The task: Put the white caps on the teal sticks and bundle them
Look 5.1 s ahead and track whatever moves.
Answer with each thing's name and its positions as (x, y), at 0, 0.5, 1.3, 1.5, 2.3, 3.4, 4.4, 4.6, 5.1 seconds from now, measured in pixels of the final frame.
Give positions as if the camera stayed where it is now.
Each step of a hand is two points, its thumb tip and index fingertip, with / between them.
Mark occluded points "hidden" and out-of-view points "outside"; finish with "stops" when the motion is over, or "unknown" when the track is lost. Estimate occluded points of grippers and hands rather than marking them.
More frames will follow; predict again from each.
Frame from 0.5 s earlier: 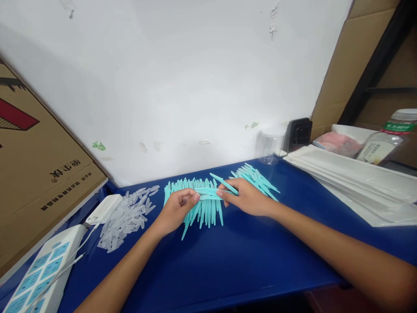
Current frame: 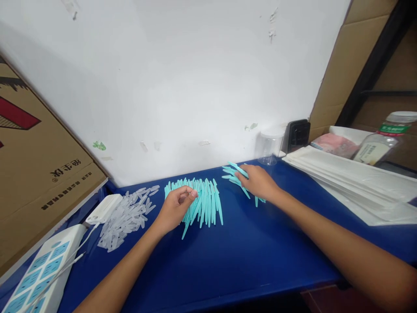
small bunch of teal sticks: (236, 173) (240, 176) (234, 168) (223, 176) (217, 185) (215, 188) (226, 176) (236, 172) (239, 171)
left hand: (197, 193)/(195, 200) (199, 195)/(197, 205) (188, 189)/(193, 185) (192, 190)/(196, 185) (190, 186)/(192, 192) (191, 185)/(193, 193) (186, 195)/(188, 177) (190, 191)/(190, 177) (196, 192)/(195, 191)
right hand: (236, 174)/(240, 181) (242, 179)/(247, 182) (235, 170)/(235, 175) (225, 177)/(224, 185) (219, 189)/(229, 201) (217, 190)/(230, 203) (227, 177)/(230, 188) (238, 174)/(240, 182) (237, 172)/(241, 180)

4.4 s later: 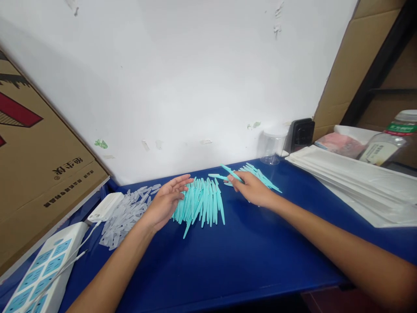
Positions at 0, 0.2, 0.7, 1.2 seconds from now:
small bunch of teal sticks: (228, 176) (239, 172) (241, 171) (215, 186)
left hand: (188, 195)/(190, 176) (192, 190)/(192, 176) (198, 191)/(197, 190) (194, 187)/(194, 188)
right hand: (229, 176)/(233, 188) (241, 173)/(243, 182) (240, 172)/(244, 180) (224, 185)/(229, 195)

